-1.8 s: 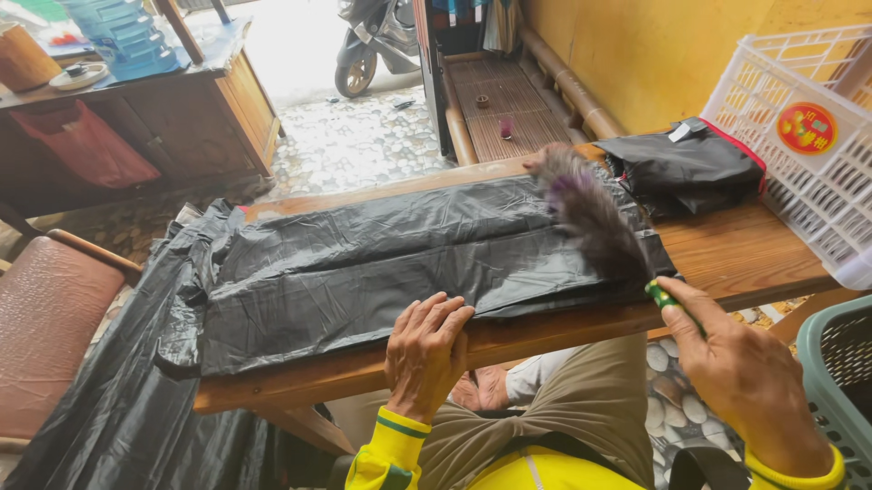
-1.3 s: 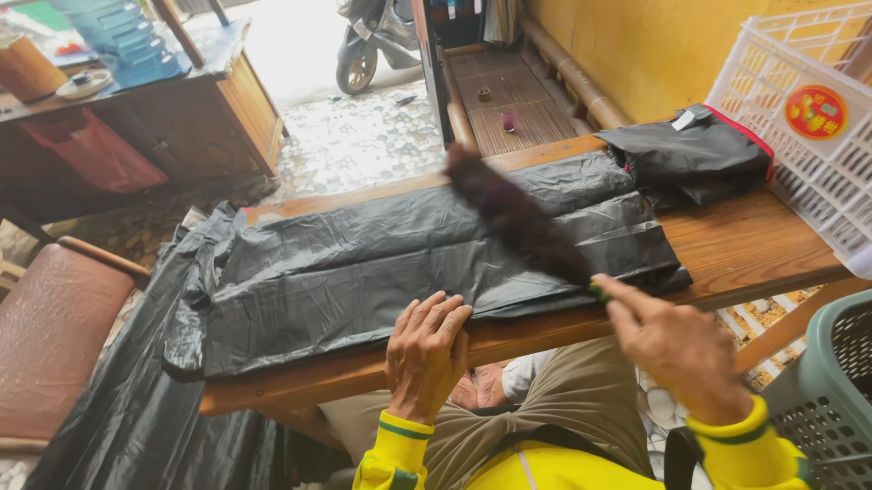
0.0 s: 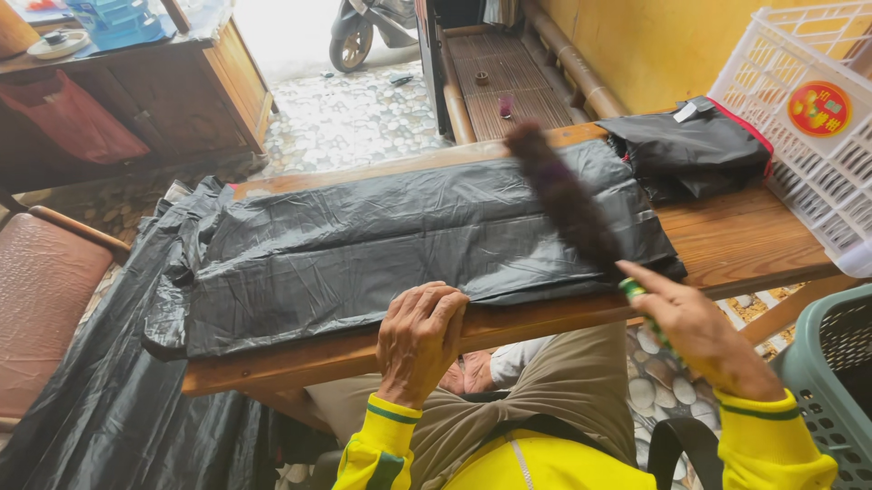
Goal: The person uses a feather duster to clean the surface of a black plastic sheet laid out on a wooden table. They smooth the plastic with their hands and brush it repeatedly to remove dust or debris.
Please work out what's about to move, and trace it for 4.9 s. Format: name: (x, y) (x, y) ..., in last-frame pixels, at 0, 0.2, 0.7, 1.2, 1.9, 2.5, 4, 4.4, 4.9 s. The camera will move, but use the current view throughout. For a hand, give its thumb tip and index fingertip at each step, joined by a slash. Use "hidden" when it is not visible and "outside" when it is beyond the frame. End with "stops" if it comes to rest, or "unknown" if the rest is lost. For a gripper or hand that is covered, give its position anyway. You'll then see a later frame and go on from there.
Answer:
feather duster with green handle: (589, 231) (621, 218) (351, 263) (286, 207) (555, 242) (626, 225) (609, 227) (496, 274) (525, 258)
left hand: (459, 300)/(462, 301) (456, 300)/(462, 302) (460, 302)/(456, 307) (450, 320)/(450, 324) (456, 297)/(461, 307) (466, 297)/(472, 296) (466, 305)/(484, 306) (464, 311)/(474, 312) (469, 304)/(481, 307)
right hand: (636, 300)/(614, 264) (658, 297)/(642, 252) (448, 314)/(429, 277) (373, 268)/(354, 226) (628, 317)/(608, 286) (673, 310)/(665, 272) (645, 316)/(630, 277) (594, 356)/(564, 317) (570, 360)/(559, 313)

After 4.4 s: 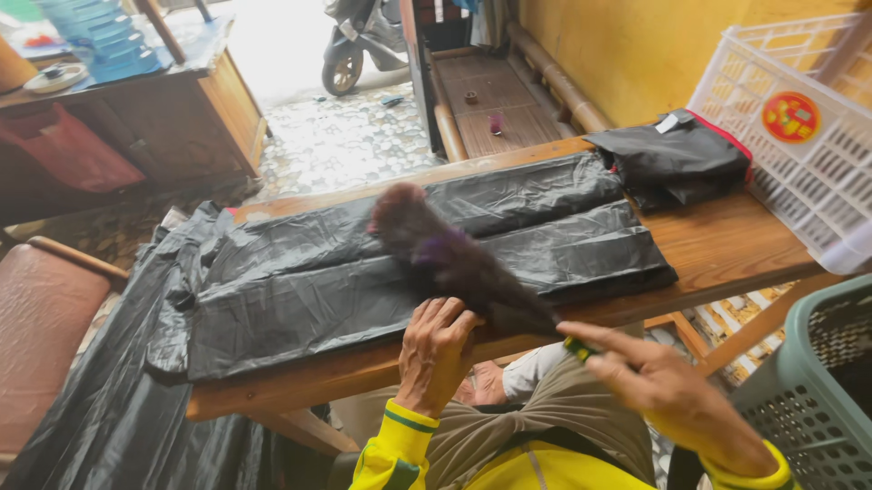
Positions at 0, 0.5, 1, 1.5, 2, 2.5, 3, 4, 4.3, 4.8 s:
feather duster with green handle: (490, 289) (519, 272) (561, 228) (578, 260) (597, 245) (600, 243) (474, 288) (304, 265) (229, 364) (363, 287)
left hand: (461, 326)/(470, 326) (466, 319)/(477, 321) (465, 320)/(478, 319) (462, 324)/(477, 322) (463, 320)/(476, 320) (464, 322)/(476, 321) (467, 324)/(476, 322) (475, 314)/(472, 325) stops
right hand: (589, 366)/(559, 329) (567, 371)/(554, 325) (616, 358)/(610, 302) (642, 344)/(609, 316) (647, 331)/(644, 287) (648, 325)/(647, 289) (564, 372)/(553, 327) (345, 312)/(340, 287) (315, 447)/(273, 410) (432, 334)/(421, 297)

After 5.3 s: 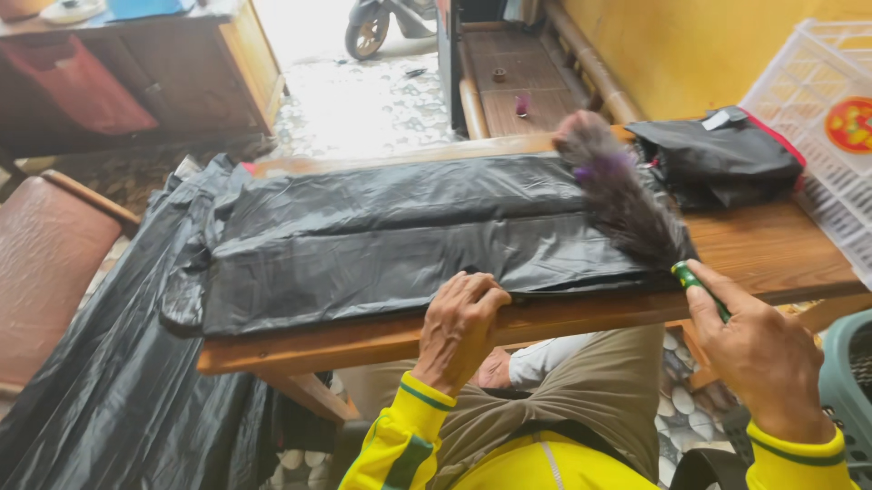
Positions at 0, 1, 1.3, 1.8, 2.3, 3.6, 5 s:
feather duster with green handle: (640, 225) (705, 170) stops
left hand: (492, 300)/(505, 301) (497, 298)/(510, 296) (510, 300)/(515, 292) (456, 174)/(443, 152) (447, 206)/(443, 169) (457, 197)/(446, 163) (388, 315)/(417, 242)
right hand: (687, 297)/(691, 261) (730, 239)/(748, 225) (715, 241)/(737, 236) (459, 151)/(482, 116) (410, 201)/(435, 161) (428, 196)/(443, 159) (484, 287)/(444, 218)

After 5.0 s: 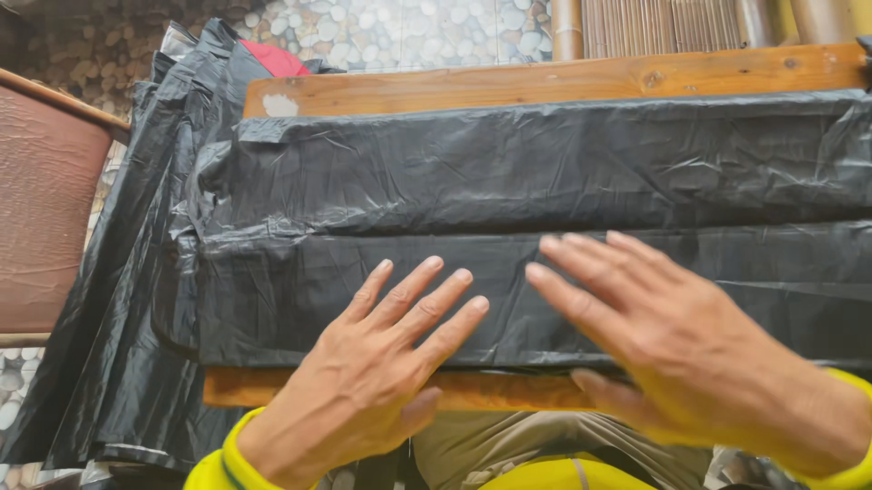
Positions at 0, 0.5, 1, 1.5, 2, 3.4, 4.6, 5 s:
black plastic sheet: (531, 238) (531, 238) (544, 252) (533, 304) (533, 286) (532, 282) (536, 419) (582, 462)
left hand: (433, 393)/(484, 305) (431, 380)/(483, 300) (278, 345)/(337, 284) (135, 405)/(165, 335) (260, 250)/(268, 224) (446, 217)/(452, 189) (568, 259)/(551, 192) (562, 245)/(546, 181)
right hand: (577, 371)/(532, 271) (594, 330)/(568, 296) (752, 335)/(704, 271) outside/(837, 275) (771, 243)/(758, 210) (689, 192)/(724, 179) (722, 267)/(776, 206) (724, 251)/(775, 193)

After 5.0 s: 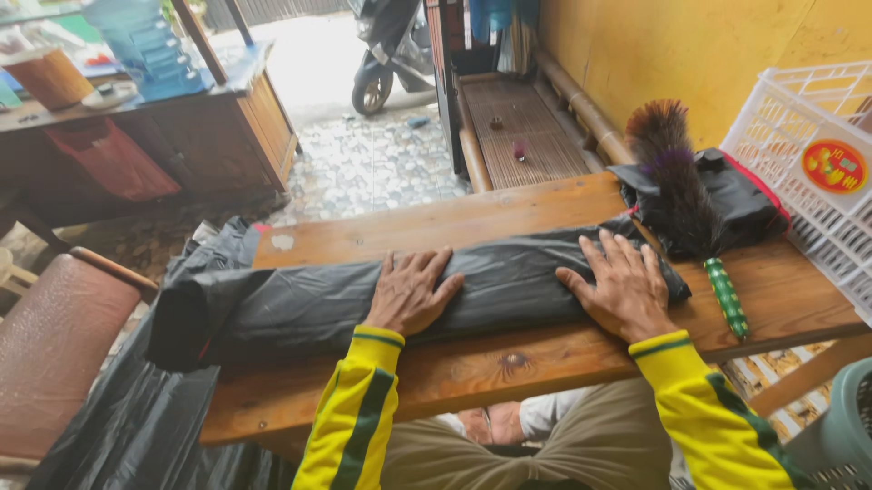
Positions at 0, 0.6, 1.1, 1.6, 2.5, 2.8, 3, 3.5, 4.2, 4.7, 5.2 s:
feather duster with green handle: (688, 207) (688, 207) (688, 207) (688, 207) (688, 207) (688, 207) (688, 207) (688, 207) (598, 202) (628, 251) (543, 268)
left hand: (461, 275)/(449, 246) (463, 277)/(454, 249) (465, 281)/(456, 250) (458, 278)/(449, 249) (489, 276)/(460, 242) (489, 278)/(461, 241) (493, 279)/(473, 236) (522, 283)/(496, 242) (519, 288)/(491, 244) stops
right hand: (560, 268)/(584, 238) (549, 301)/(547, 260) (481, 284)/(494, 250) (526, 273)/(544, 242) (538, 262)/(558, 236) (554, 257)/(574, 232) (555, 258)/(576, 233) (617, 245)/(629, 223) (645, 313)/(642, 264) (676, 315)/(670, 284) (614, 336)/(594, 304)

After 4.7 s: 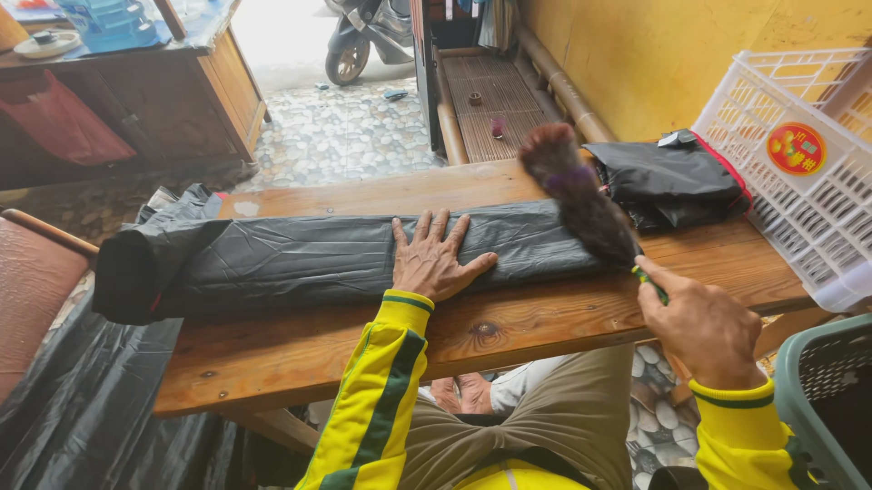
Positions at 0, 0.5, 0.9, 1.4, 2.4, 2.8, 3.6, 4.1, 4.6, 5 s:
feather duster with green handle: (602, 225) (519, 240) (551, 219) (597, 219) (415, 144) (435, 169) stops
black plastic sheet: (375, 256) (375, 256) (375, 256) (375, 256) (375, 256) (385, 250) (388, 258) (386, 251) (376, 253) (410, 248)
left hand: (495, 258)/(467, 217) (491, 255)/(464, 221) (494, 259)/(469, 218) (494, 256)/(465, 216) (474, 251)/(465, 222) (485, 248)/(458, 211) (407, 252)/(396, 217) (94, 281)/(83, 291) (150, 310)/(146, 309) (334, 261)/(338, 247)
right hand: (645, 286)/(641, 256) (587, 305)/(568, 274) (608, 297)/(602, 258) (640, 287)/(642, 256) (452, 209)/(465, 216) (460, 214)/(478, 220) (458, 229)/(475, 227) stops

